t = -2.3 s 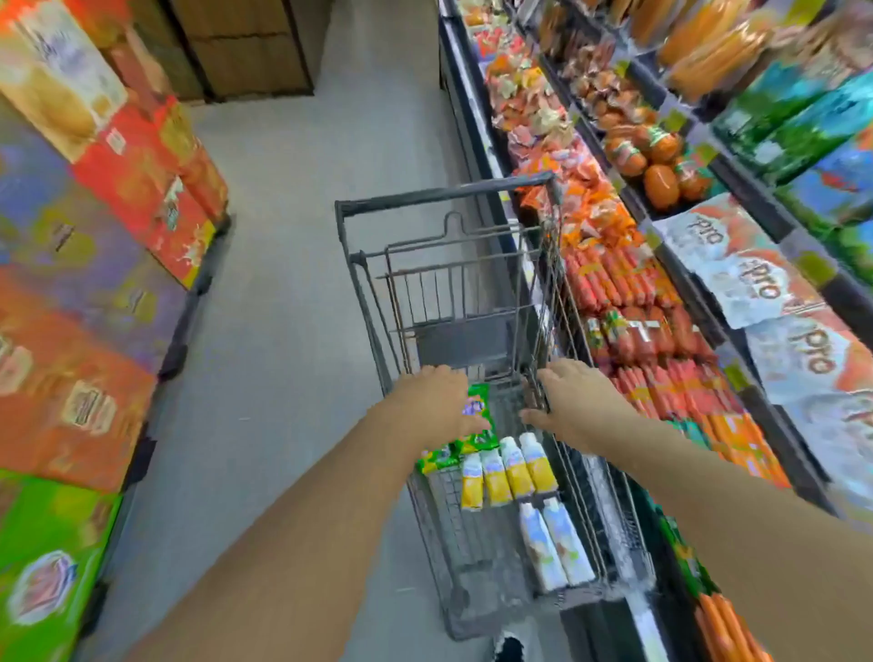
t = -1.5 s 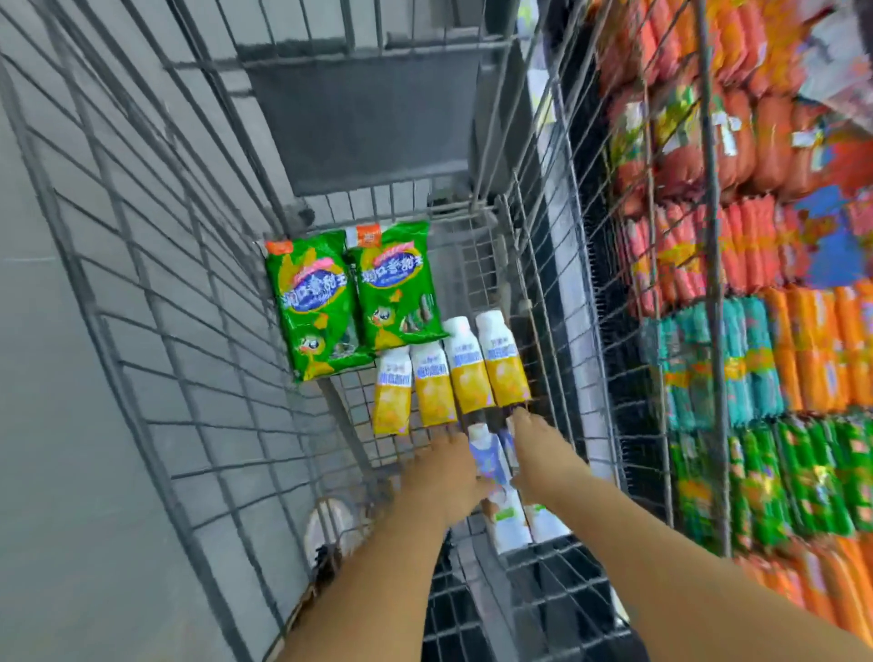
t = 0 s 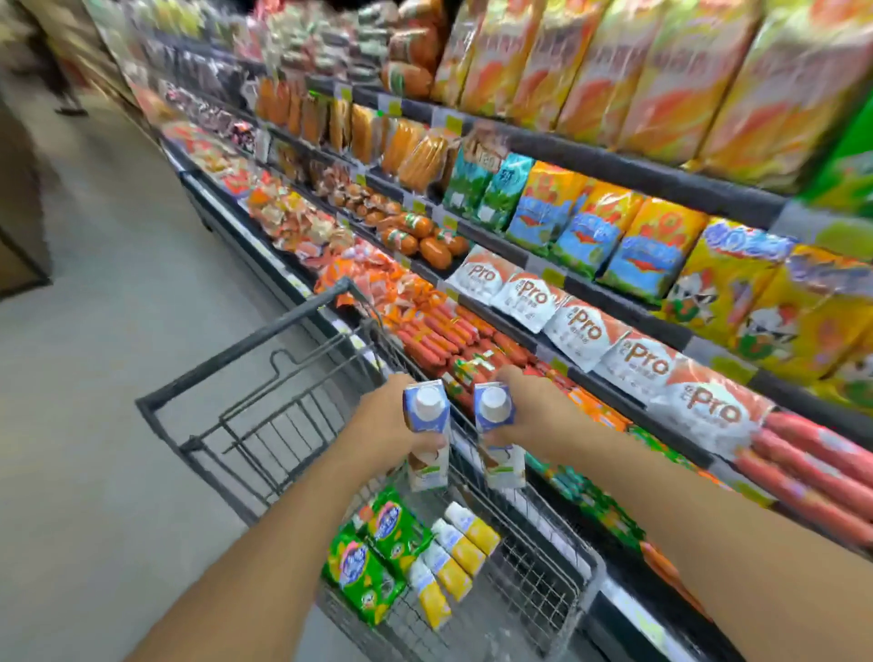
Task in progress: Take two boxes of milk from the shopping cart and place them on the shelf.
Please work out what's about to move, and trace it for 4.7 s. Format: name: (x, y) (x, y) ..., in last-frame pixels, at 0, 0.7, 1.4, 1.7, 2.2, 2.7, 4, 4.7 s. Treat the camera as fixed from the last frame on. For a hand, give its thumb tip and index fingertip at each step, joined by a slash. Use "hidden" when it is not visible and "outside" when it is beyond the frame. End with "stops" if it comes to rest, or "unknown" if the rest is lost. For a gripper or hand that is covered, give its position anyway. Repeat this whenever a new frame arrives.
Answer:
blue and white milk carton: (427, 435) outside hidden hidden hidden hidden hidden hidden
blue and white milk carton: (499, 435) outside hidden hidden hidden hidden hidden hidden
left hand: (447, 439)/(421, 405) outside unknown
right hand: (482, 441)/(495, 396) outside unknown

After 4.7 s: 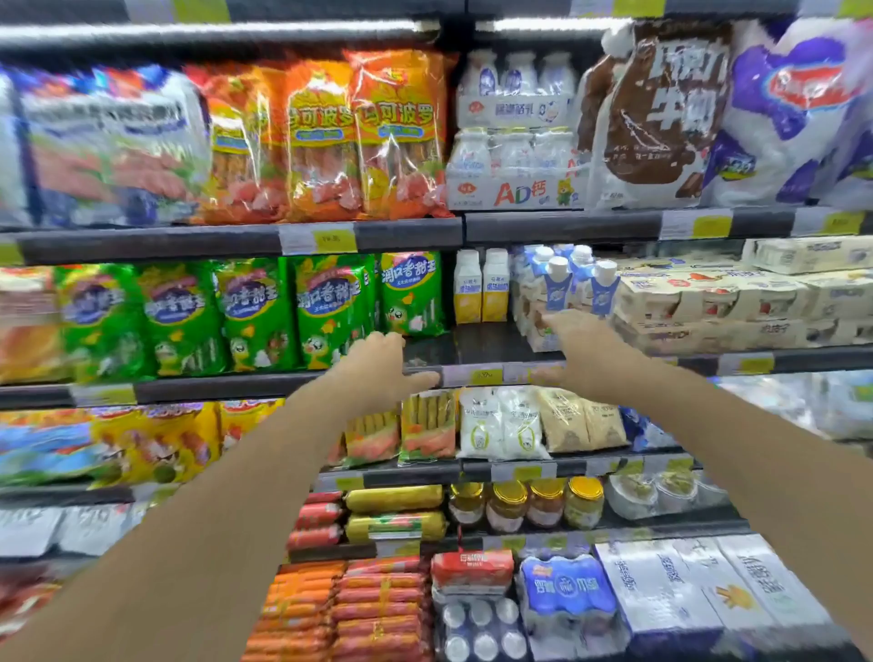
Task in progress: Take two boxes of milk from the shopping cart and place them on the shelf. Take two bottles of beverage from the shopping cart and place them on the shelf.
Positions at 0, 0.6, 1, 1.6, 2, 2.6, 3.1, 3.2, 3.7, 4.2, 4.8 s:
left hand: (438, 374)/(397, 341) outside outside outside outside outside outside outside outside outside outside
right hand: (525, 376)/(546, 326) outside/(21, 511) outside outside outside outside outside outside outside outside outside

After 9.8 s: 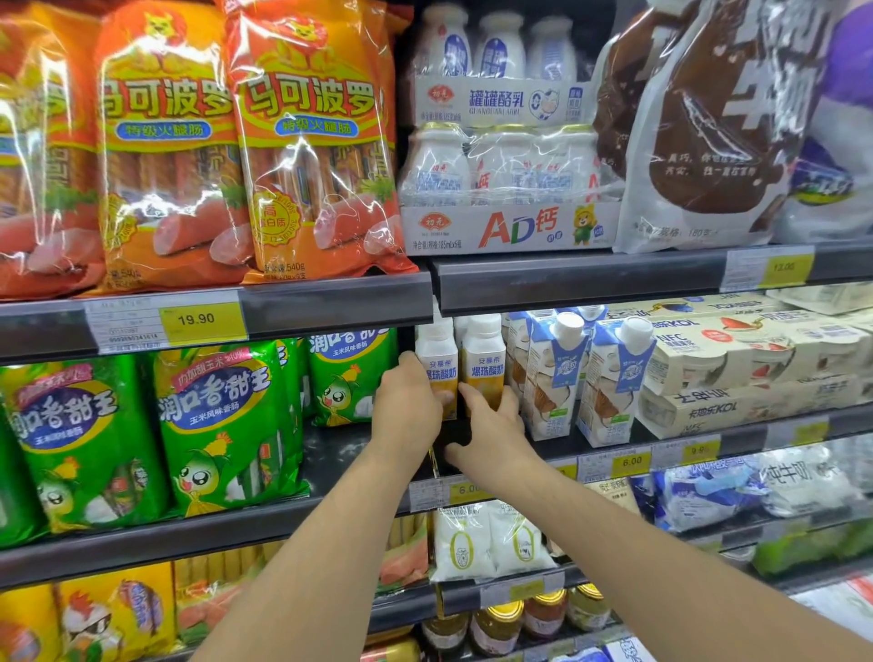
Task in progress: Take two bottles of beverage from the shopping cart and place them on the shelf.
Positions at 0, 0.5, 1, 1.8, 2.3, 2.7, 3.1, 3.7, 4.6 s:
left hand: (448, 391)/(419, 373) (452, 401)/(420, 380) (432, 444)/(399, 405) outside unknown
right hand: (447, 445)/(462, 378) (458, 446)/(467, 388) (459, 454)/(474, 412) outside unknown

